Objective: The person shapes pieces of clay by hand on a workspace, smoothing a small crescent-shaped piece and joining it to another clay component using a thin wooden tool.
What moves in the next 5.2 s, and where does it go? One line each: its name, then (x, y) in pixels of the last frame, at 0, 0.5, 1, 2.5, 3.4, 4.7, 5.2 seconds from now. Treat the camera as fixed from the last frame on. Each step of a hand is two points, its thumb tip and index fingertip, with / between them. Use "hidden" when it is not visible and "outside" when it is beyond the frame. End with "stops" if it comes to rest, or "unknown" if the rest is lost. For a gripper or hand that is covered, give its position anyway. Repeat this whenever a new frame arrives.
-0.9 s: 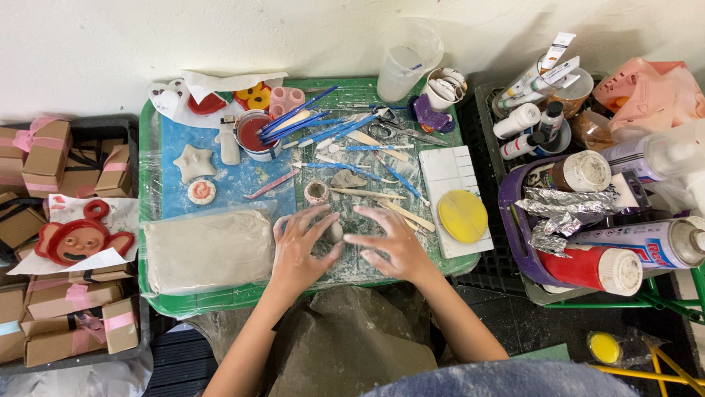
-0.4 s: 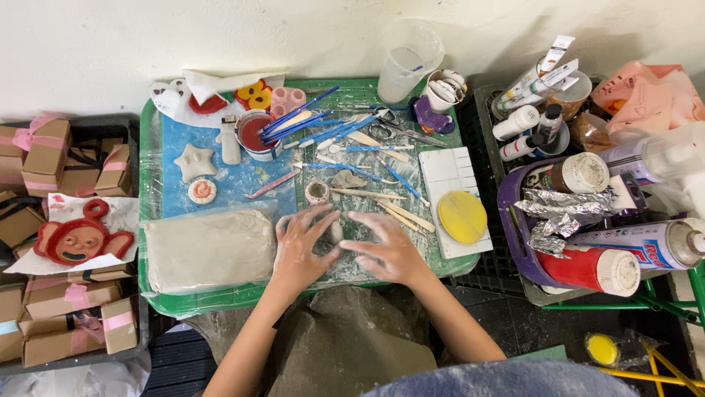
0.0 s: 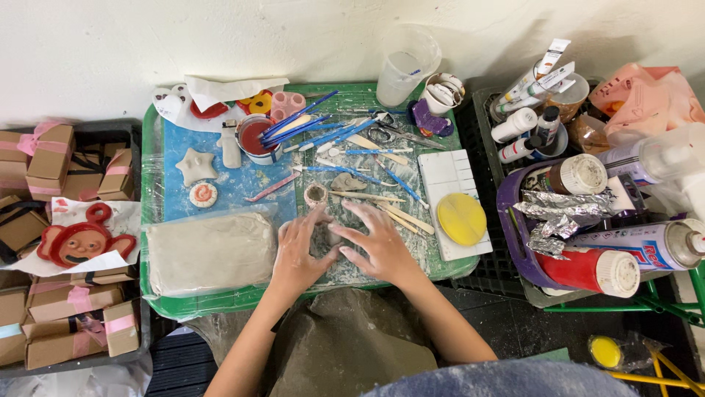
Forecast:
small rounded gray clay piece: (334, 235) (334, 230) (328, 225) stops
left hand: (337, 248)/(321, 203) (335, 245)/(326, 210) (324, 236)/(327, 208) (324, 242)/(336, 212) (328, 238)/(325, 200) (321, 239)/(311, 212) (325, 240)/(303, 204)
right hand: (342, 250)/(334, 227) (377, 232)/(380, 230) (399, 207)/(397, 200) (330, 239)/(336, 197) (358, 216)/(354, 204) (343, 235)/(347, 211) (346, 234)/(347, 213)

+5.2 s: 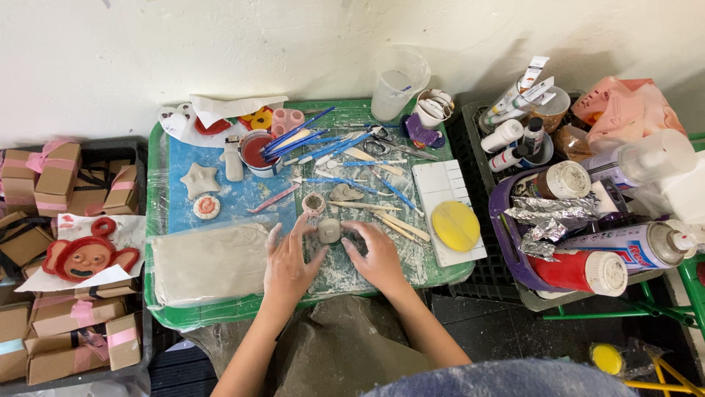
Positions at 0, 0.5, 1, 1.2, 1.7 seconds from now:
small rounded gray clay piece: (328, 230) (330, 239) (348, 237) stops
left hand: (323, 249)/(302, 213) (336, 249)/(330, 217) (349, 248)/(351, 218) (353, 253)/(351, 220) (341, 260)/(330, 229)
right hand: (343, 242)/(345, 222) (351, 244)/(351, 220) (405, 237)/(408, 220) (393, 230)/(393, 215) (347, 200)/(352, 196)

